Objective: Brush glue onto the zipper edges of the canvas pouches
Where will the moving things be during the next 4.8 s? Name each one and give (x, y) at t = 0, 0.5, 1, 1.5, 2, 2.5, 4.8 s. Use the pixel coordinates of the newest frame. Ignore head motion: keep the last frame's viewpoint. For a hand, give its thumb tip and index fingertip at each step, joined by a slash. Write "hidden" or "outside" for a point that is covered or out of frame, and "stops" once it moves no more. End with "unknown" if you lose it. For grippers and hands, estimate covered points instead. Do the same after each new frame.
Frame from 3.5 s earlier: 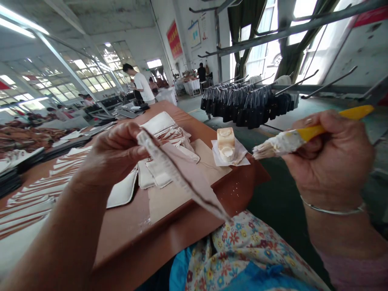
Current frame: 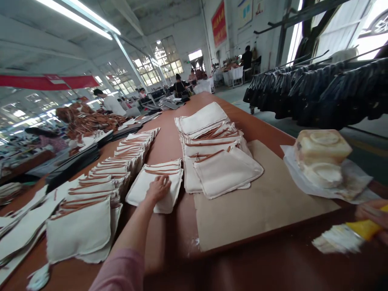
yellow-handled glue brush: hidden outside outside hidden outside hidden (362, 163)
white canvas pouch with brown zipper: (227, 171) (229, 169) (231, 177) (251, 178) outside outside (235, 236)
left hand: (167, 176)/(167, 172) (232, 145)/(222, 148) (235, 165)/(229, 161) (260, 172)/(253, 175) (364, 262)/(351, 259) outside/(369, 286) (218, 208)/(215, 204)

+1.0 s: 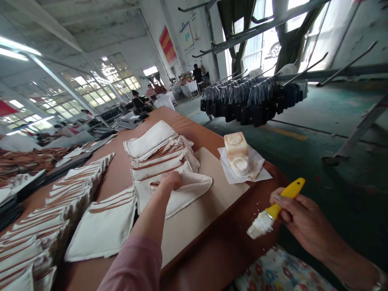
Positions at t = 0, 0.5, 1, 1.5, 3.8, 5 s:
yellow-handled glue brush: (276, 209) (297, 205) (253, 205) (277, 193) (247, 158) (277, 167)
white canvas pouch with brown zipper: (183, 191) (188, 190) (228, 265) (237, 281) (183, 249) (190, 253)
left hand: (182, 179)/(179, 177) (188, 184)/(187, 187) (218, 236)/(221, 236) (224, 255)/(225, 250) (159, 230)/(159, 226) (187, 235)/(191, 229)
right hand: (275, 194)/(274, 200) (296, 188)/(295, 196) (251, 195)/(251, 201) (267, 185)/(266, 196) (242, 160)/(245, 163) (274, 162)/(276, 165)

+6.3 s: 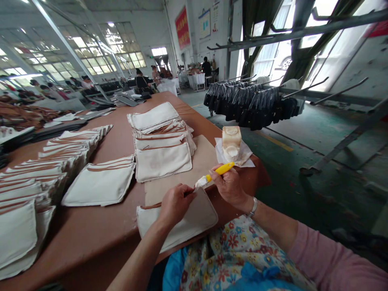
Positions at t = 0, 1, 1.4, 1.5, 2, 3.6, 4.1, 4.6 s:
yellow-handled glue brush: (214, 175) (222, 175) (232, 178) (231, 177) (226, 169) (289, 183) (281, 172) (265, 164)
white canvas pouch with brown zipper: (180, 217) (184, 225) (99, 206) (86, 195) (93, 191) stops
white canvas pouch with brown zipper: (163, 162) (163, 162) (163, 162) (163, 162) (163, 159) (194, 177) (192, 176) (190, 187)
left hand: (193, 194)/(194, 195) (189, 212)/(180, 215) (105, 175)/(95, 183) (101, 166)/(94, 170) (176, 148)/(174, 145) (207, 165)/(208, 166) (215, 165)/(213, 164) (210, 171)/(211, 172)
right hand: (214, 171)/(213, 175) (217, 169)/(222, 175) (230, 174)/(233, 174) unknown

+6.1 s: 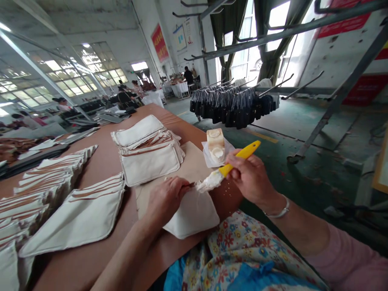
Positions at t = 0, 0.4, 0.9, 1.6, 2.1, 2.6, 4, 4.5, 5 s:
yellow-handled glue brush: (228, 167) (281, 140) (236, 162) (232, 166) (212, 178) (213, 174) hidden hidden hidden
white canvas pouch with brown zipper: (188, 210) (172, 196) (176, 221) (177, 229) (181, 230) (182, 232) (72, 230) (81, 219) (90, 196)
left hand: (188, 185)/(188, 187) (145, 169)/(150, 180) (177, 190)/(176, 191) (187, 197)/(188, 199) (192, 198)/(196, 199) (194, 204)/(196, 205) (94, 197)/(90, 193) (115, 210)/(98, 210) (125, 162)/(123, 160)
right hand: (228, 157)/(228, 163) (282, 131)/(282, 138) (236, 155)/(239, 161) (232, 158)/(236, 164) (210, 171)/(212, 175) (210, 169)/(211, 173) unknown

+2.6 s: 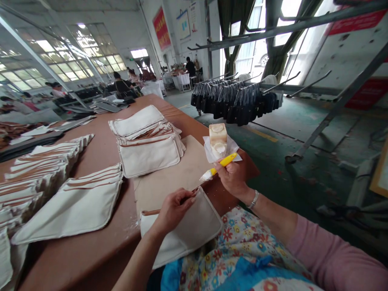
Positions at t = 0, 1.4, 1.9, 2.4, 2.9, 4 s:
yellow-handled glue brush: (217, 169) hidden hidden hidden (222, 165) (220, 147)
white canvas pouch with brown zipper: (183, 226) (67, 219) (76, 208) (86, 186) stops
white canvas pouch with brown zipper: (150, 156) (150, 156) (150, 156) (150, 156) (150, 157) (197, 199)
left hand: (196, 198)/(197, 199) (89, 186)/(86, 182) (112, 200)/(94, 199) (122, 152)/(120, 150) (163, 144)/(162, 141) (195, 173)/(195, 175)

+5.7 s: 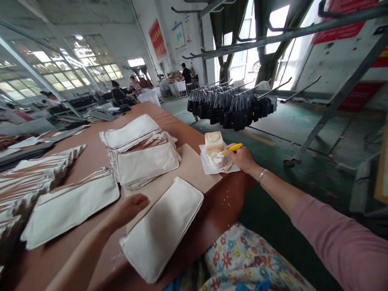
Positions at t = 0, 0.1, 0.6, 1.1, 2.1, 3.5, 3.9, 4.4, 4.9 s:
yellow-handled glue brush: (228, 151) (223, 152) (228, 159) (219, 172) (224, 180) (210, 193) (217, 186) (238, 191) (259, 214)
white canvas pouch with brown zipper: (162, 226) (164, 226) (173, 225) (175, 236) (177, 239) (53, 231) stops
white canvas pouch with brown zipper: (147, 163) (147, 163) (147, 163) (147, 163) (147, 163) (147, 163) (148, 164) (145, 172) (147, 202)
left hand: (154, 199)/(152, 201) (160, 197)/(159, 196) (175, 189)/(174, 190) (185, 198)/(183, 198) (192, 228)/(192, 228) (105, 163)/(103, 157) (160, 148)/(158, 145) (151, 162)/(152, 158) (137, 186)/(135, 190)
right hand: (226, 150)/(226, 153) (221, 151)/(221, 154) (226, 161)/(224, 161) (218, 167)/(218, 172) (221, 175)/(221, 181) (208, 183)/(211, 185) (216, 176)/(219, 181) (238, 181)/(236, 186) (258, 202)/(256, 203)

